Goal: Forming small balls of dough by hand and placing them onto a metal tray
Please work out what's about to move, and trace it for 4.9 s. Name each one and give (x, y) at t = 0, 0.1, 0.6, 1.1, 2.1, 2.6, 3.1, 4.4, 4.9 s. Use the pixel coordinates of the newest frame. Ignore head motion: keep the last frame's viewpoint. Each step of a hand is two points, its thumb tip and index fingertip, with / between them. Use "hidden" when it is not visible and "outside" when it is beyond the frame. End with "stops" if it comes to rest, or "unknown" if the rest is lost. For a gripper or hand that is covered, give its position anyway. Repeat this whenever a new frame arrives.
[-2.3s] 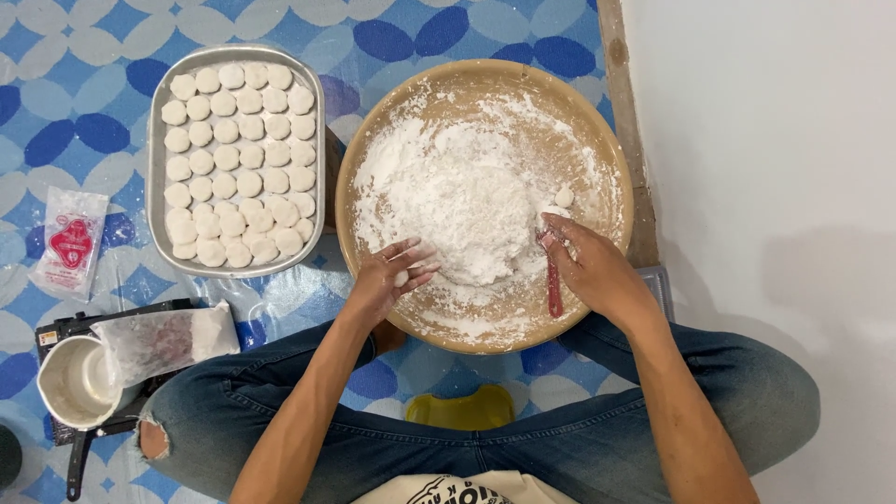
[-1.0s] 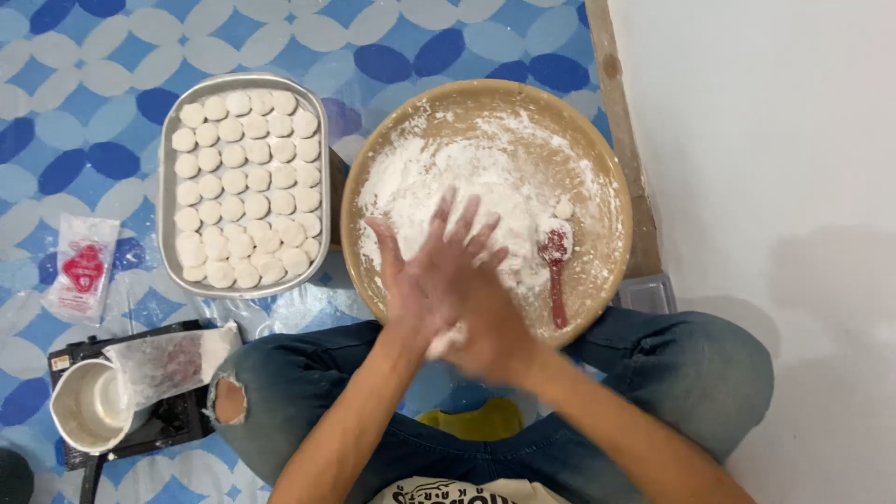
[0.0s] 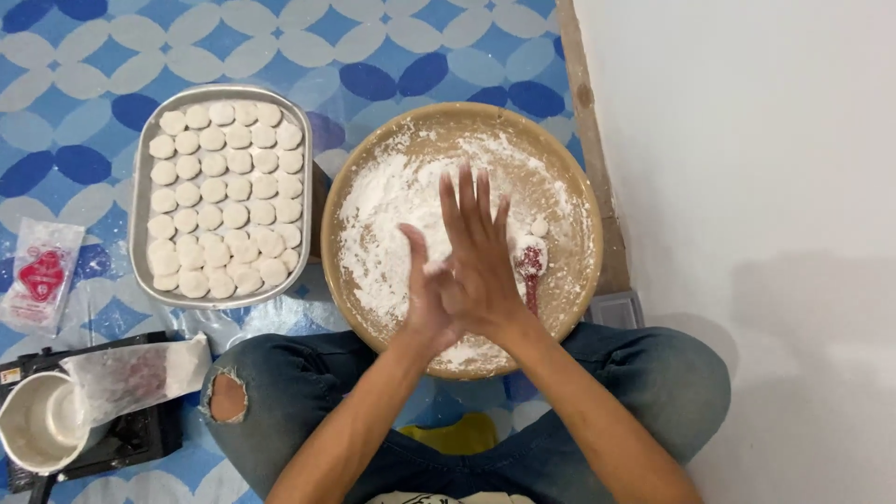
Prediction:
small white dough piece: (401, 334) (400, 333) (417, 319) (433, 306) (473, 253) (469, 265) (471, 263) (487, 259) (471, 239)
left hand: (396, 205)/(472, 217) (381, 208)/(469, 209) (392, 210)/(466, 221) (359, 230)/(456, 210) (474, 270)/(461, 227) (470, 263)/(470, 247) (483, 275)/(453, 210) (474, 263)/(468, 226) (464, 251)/(449, 213)
right hand: (425, 270)/(440, 179) (374, 332)/(395, 224) (424, 264)/(453, 168) (404, 289)/(424, 216) (464, 272)/(461, 236) (456, 288)/(457, 235) (459, 289)/(457, 243) (482, 264)/(488, 215) (500, 242)/(481, 212)

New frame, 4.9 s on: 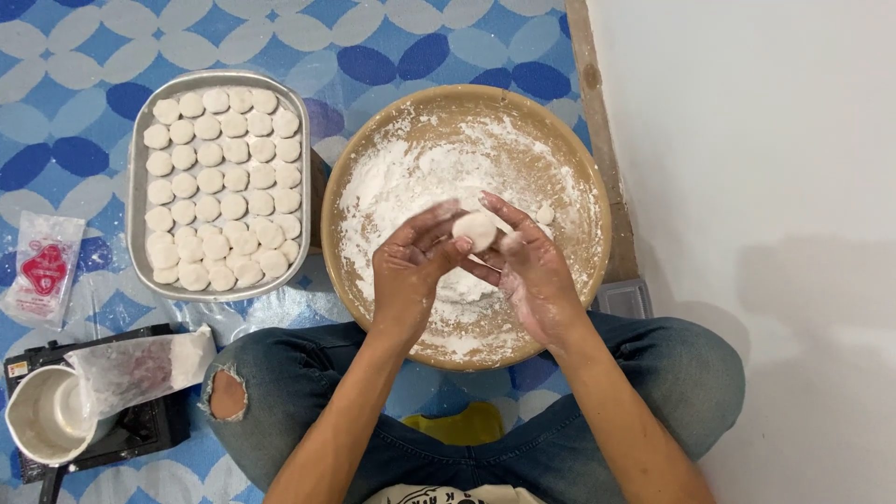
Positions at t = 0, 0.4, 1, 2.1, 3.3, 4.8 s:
left hand: (468, 244)/(452, 204) (467, 239)/(456, 215) (466, 241)/(454, 220) (467, 247)/(452, 214) (487, 281)/(470, 226) (478, 257)/(471, 225)
right hand: (505, 235)/(485, 202) (486, 241)/(499, 218) (483, 242)/(494, 217) (482, 243)/(497, 208) (490, 236)/(497, 216) (483, 240)/(492, 204)

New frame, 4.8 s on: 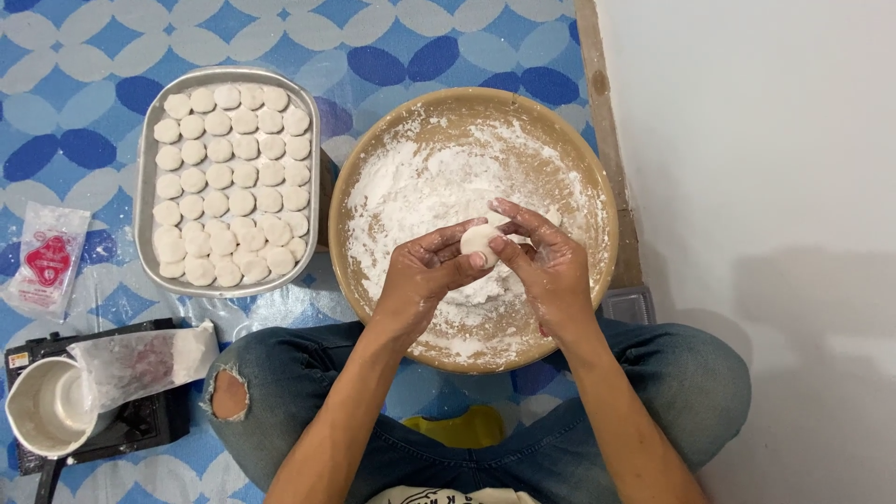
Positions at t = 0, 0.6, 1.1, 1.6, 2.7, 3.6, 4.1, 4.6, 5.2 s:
small white dough piece: (482, 245) (463, 238) (483, 242) (486, 248) (479, 238) (472, 235) (470, 242) (471, 243) (454, 237)
left hand: (486, 258)/(479, 226) (443, 219)/(457, 212) (470, 238)/(470, 218) (488, 259)/(475, 233) (478, 250)/(466, 222) (470, 241)/(466, 214) (473, 246)/(460, 225) (473, 254)/(465, 227) (449, 236)/(449, 212)
right hand: (492, 241)/(501, 205) (473, 248)/(478, 215) (497, 238)/(511, 221) (497, 241)/(504, 223) (493, 246)/(513, 216) (482, 248)/(496, 217) (481, 250)/(491, 225) (488, 244)/(497, 228) (489, 233)/(484, 197)

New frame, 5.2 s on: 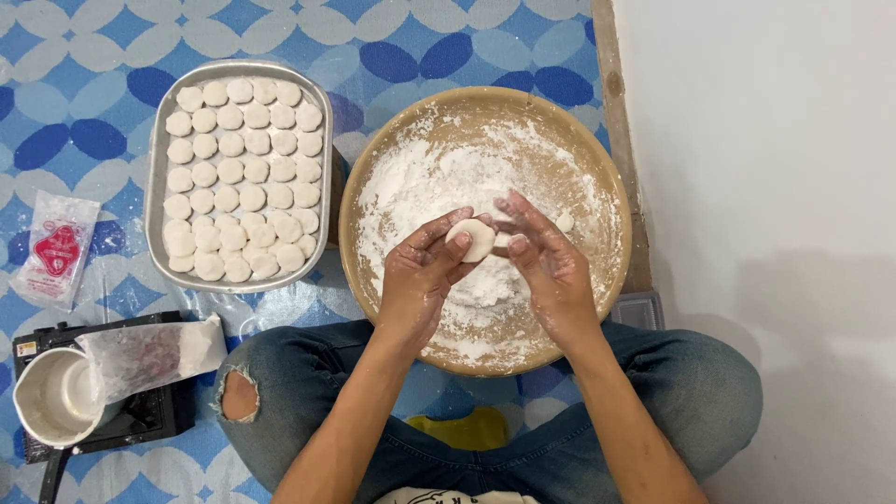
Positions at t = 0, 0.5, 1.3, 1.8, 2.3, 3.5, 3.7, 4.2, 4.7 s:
small white dough piece: (470, 239) (487, 243) (489, 238) (489, 241) (482, 242) hidden hidden hidden hidden
left hand: (465, 238)/(465, 214) (483, 246)/(475, 204) (484, 245)/(474, 226) (478, 245)/(474, 223) (490, 250)/(478, 223) (446, 216)/(440, 208) (445, 224)/(440, 217) (456, 229)/(452, 222) (454, 232)/(451, 224)
right hand: (509, 238)/(504, 200) (510, 232)/(506, 209) (499, 251)/(508, 222) (504, 243)/(508, 213) (503, 247)/(516, 223) (512, 232)/(518, 217) (490, 266)/(484, 259) (473, 270)/(477, 245) (475, 274)/(475, 251)

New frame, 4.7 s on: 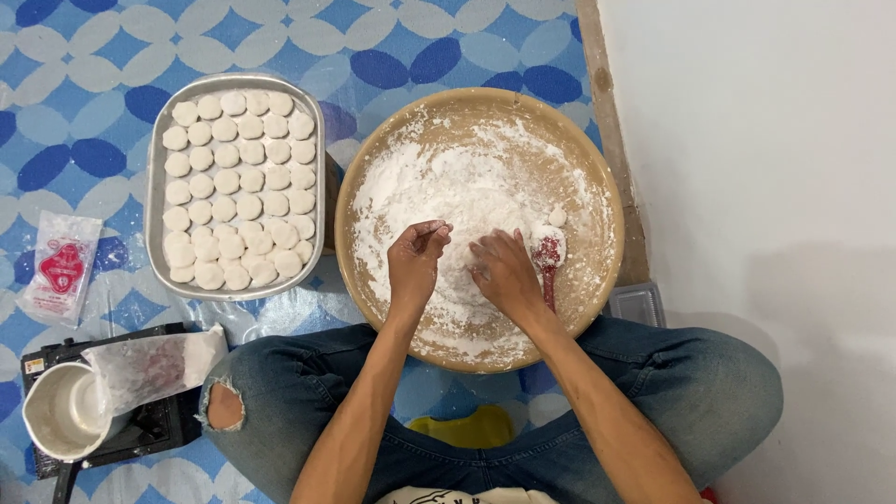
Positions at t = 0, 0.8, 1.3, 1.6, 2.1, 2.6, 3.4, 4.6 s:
small white dough piece: hidden hidden (460, 250) (456, 239) (447, 237) (440, 235) (132, 204) (291, 211)
left hand: (446, 230)/(444, 223) (459, 270)/(456, 241) (456, 236)/(454, 231) (463, 238)/(455, 218) (433, 228)/(438, 214) (452, 244)/(437, 218) (125, 203)/(98, 180) (280, 208)/(279, 200)
right hand: (471, 272)/(470, 249) (496, 250)/(488, 223) (473, 235)/(468, 227) (468, 227)/(470, 212) (443, 247)/(451, 216) (446, 232)/(451, 222) (139, 193)/(143, 166) (297, 200)/(296, 199)

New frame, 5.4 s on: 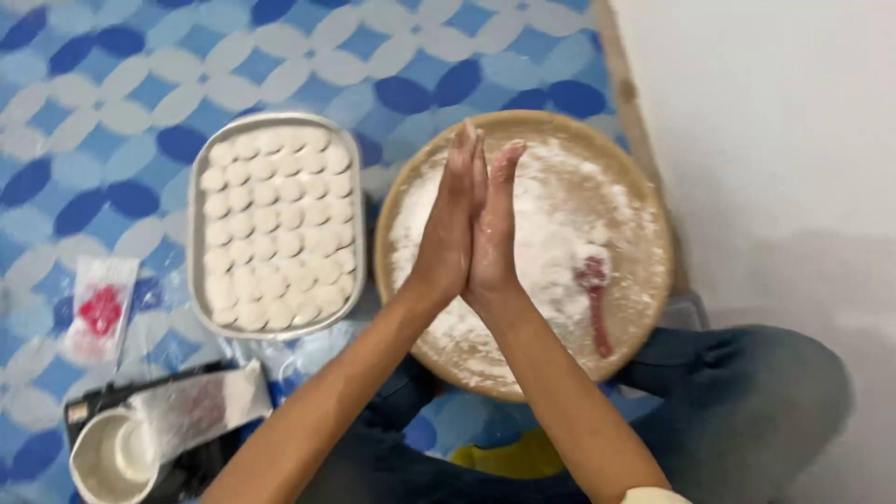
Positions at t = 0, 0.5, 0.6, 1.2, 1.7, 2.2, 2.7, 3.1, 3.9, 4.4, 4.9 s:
left hand: (461, 192)/(458, 162) (490, 198)/(519, 186) (468, 180)/(492, 183) (556, 227)/(562, 219) (564, 224)/(564, 227) (550, 197)/(542, 206) (586, 174)/(579, 200) (543, 217)/(542, 225) (496, 306)/(494, 302) (513, 311)/(515, 320) (425, 294)/(377, 279)
right hand: (518, 153)/(472, 127) (567, 240)/(547, 211) (579, 252)/(538, 226) (532, 297)/(533, 244) (575, 291)/(563, 243) (581, 272)/(578, 225) (629, 267)/(609, 229) (580, 268)/(589, 232) (580, 300)/(580, 291) (563, 306)/(552, 305) (650, 273)/(658, 266)

